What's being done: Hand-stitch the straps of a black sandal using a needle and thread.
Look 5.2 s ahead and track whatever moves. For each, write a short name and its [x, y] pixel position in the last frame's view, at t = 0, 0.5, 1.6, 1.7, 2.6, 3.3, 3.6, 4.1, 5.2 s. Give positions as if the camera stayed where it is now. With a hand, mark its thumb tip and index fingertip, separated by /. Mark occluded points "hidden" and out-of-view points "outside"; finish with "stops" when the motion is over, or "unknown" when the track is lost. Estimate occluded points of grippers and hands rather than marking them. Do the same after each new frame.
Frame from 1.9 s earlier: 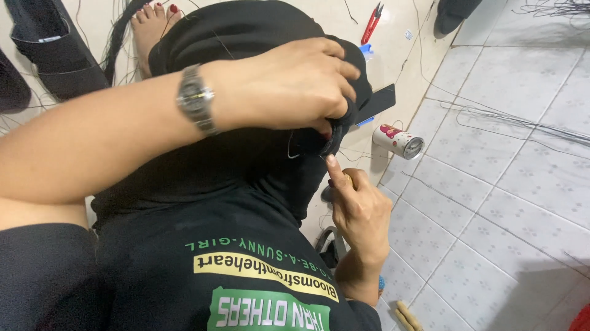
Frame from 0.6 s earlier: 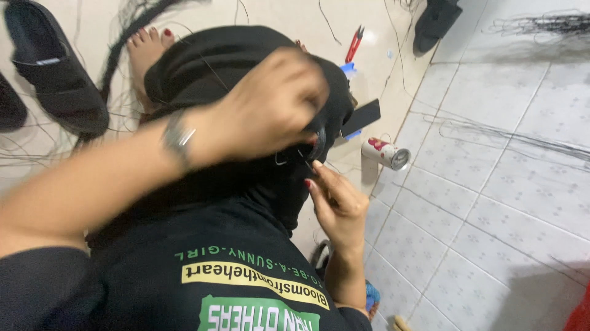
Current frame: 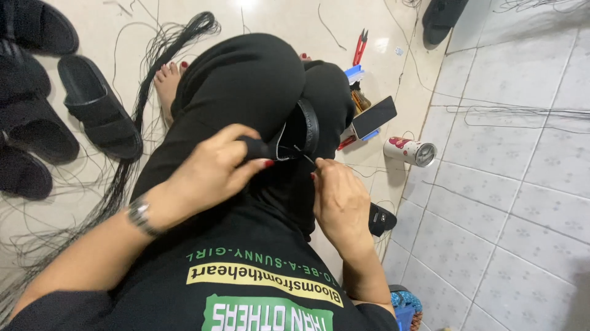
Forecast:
black sandal: [300, 131] [300, 131] [303, 137] [302, 137] [288, 139] [302, 130] [296, 135] [296, 135] [301, 144]
wooden-handled stitching awl: [313, 162] [308, 163] [352, 180] [352, 178] [487, 231] [329, 172] [331, 172] [335, 170] [318, 158]
black stitching thread: [290, 150] [292, 154] [309, 167] [311, 168] [313, 163] [295, 155] [279, 200] [238, 129] [307, 145]
left hand: [261, 167]/[243, 168] [283, 158]/[285, 150] [296, 160]/[297, 137] [296, 160]/[298, 141] [81, 35]/[47, 14] [290, 148]/[269, 151] [274, 173]/[260, 170] [196, 81]/[163, 62] [318, 128]/[299, 115]
right hand: [317, 172]/[316, 162] [313, 172]/[310, 160] [316, 184]/[320, 186] [322, 177]/[324, 182] [511, 237]/[519, 223] [302, 161]/[304, 165] [309, 247]/[288, 236] [332, 173]/[312, 155] [325, 176]/[316, 156]

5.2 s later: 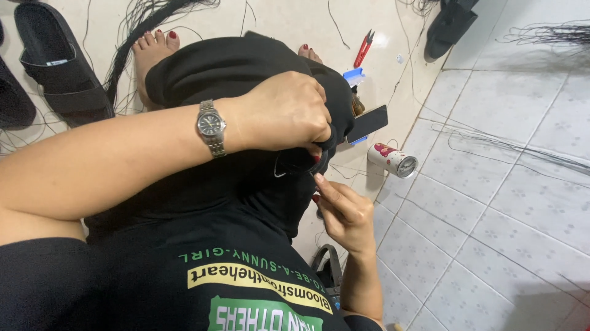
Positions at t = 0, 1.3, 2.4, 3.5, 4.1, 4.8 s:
black sandal: [300, 161] [302, 152] [289, 148] [270, 144] [277, 126] [294, 155]
wooden-handled stitching awl: [315, 178] [311, 188] [341, 220] [456, 232] [303, 168] [311, 209]
black stitching thread: [307, 165] [309, 192] [310, 201] [247, 151] [247, 154] [287, 187]
left hand: [321, 149]/[303, 134] [270, 220]/[269, 206] [291, 185]/[297, 158] unknown
right hand: [319, 197]/[315, 177] [315, 198]/[317, 196] [310, 221]/[314, 217] [445, 219]/[472, 223] [299, 148]/[306, 134] [289, 188]/[289, 192]

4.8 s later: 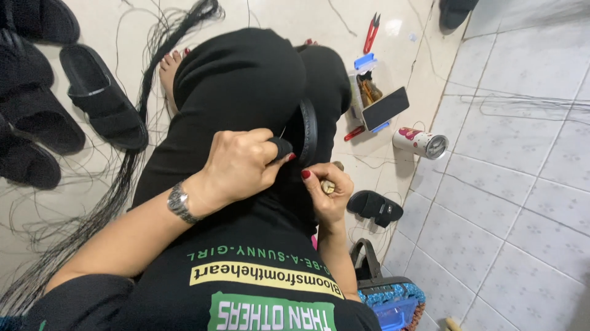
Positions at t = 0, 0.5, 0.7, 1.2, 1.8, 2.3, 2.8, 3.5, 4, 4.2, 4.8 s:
wooden-handled stitching awl: [327, 187] [308, 240] [330, 221] [352, 191] [309, 243] [310, 272] [325, 281] [313, 265] [322, 227] [324, 168] [368, 169]
black stitching thread: [298, 164] [285, 207] [291, 180] [201, 115] [253, 137] stops
left hand: [288, 156]/[265, 162] [294, 184]/[266, 186] [271, 167]/[262, 173] [42, 42]/[34, 34] [280, 260]/[267, 262] [276, 290]/[279, 295] [285, 266]/[260, 272] [281, 277]/[270, 286] [293, 229]/[309, 172] [284, 178]/[275, 134] [252, 159]/[248, 148]
right hand: [302, 168]/[303, 172] [286, 222]/[279, 217] [305, 208]/[297, 199] [332, 184]/[329, 175] [281, 240]/[267, 222] [283, 257]/[276, 256] [290, 275]/[283, 255] [292, 255]/[291, 254] [301, 207]/[304, 204] [301, 150]/[333, 116] [354, 166]/[361, 152]

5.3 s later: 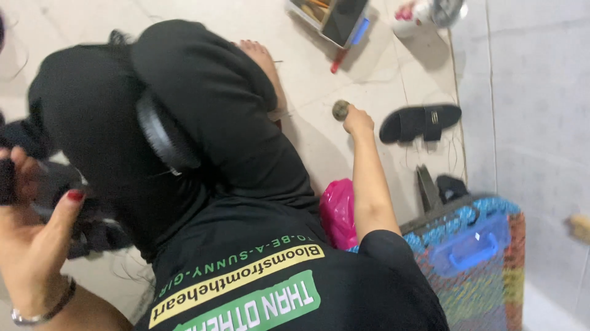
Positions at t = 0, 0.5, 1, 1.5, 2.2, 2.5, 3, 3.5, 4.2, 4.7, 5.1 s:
black sandal: [168, 133] [228, 111] [232, 102] [247, 94] [236, 104] [220, 113] [220, 113] [210, 115] [196, 112] [169, 131] [169, 131]
wooden-handled stitching awl: [326, 122] [317, 137] [267, 141] [263, 134] [241, 135] [249, 155] [245, 145] [284, 163] [315, 136] [361, 146] [332, 133]
black stitching thread: [151, 167] [151, 167] [151, 167] [151, 167] [207, 164] [231, 163] [229, 145] [245, 157] [273, 144] [218, 167] [228, 154]
left hand: [80, 193]/[28, 155] [233, 160]/[201, 128] [227, 139]/[199, 136] [238, 123]/[219, 122] [214, 130]/[204, 128] [219, 186]/[207, 199] [215, 160]/[214, 147] [218, 153]/[202, 132] [231, 148]/[219, 133] [119, 173]/[112, 179] [202, 169]/[194, 176]
right hand: [350, 119]/[350, 110] [315, 127]/[298, 110] [270, 139]/[234, 134] [280, 139]/[243, 123] [251, 149]/[231, 133] [255, 166]/[248, 152] [259, 151]/[245, 145] [257, 171]/[256, 165] [294, 155]/[299, 156] [354, 131]/[375, 130] [348, 116]/[336, 112]

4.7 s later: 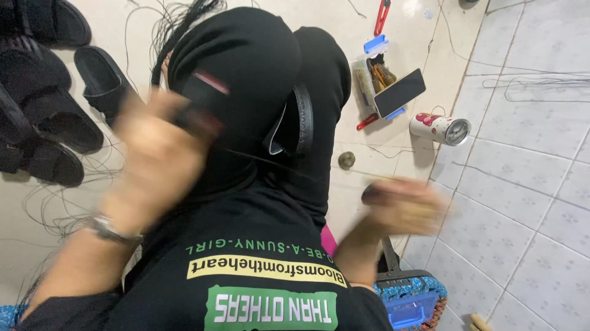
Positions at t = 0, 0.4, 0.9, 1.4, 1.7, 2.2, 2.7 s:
black sandal: [292, 121] [292, 121] [305, 118] [300, 127] [300, 127] [308, 126] [315, 126]
wooden-handled stitching awl: [410, 210] [372, 184] [338, 168] [336, 177] [347, 170] [351, 172] [333, 161]
black stitching thread: [286, 166] [293, 159] [301, 151] [245, 138] [245, 137] hidden hidden
left hand: [203, 126]/[183, 124] [267, 160]/[252, 161] [296, 144]/[267, 148] [45, 58]/[48, 52] [204, 109]/[148, 103] [299, 171]/[285, 141] [314, 154]/[298, 140]
right hand: [413, 197]/[425, 203] [392, 178]/[388, 170] [310, 161]/[313, 166] [333, 184]/[320, 162] [340, 170]/[319, 153] [350, 180]/[325, 151] [337, 181]/[330, 151]

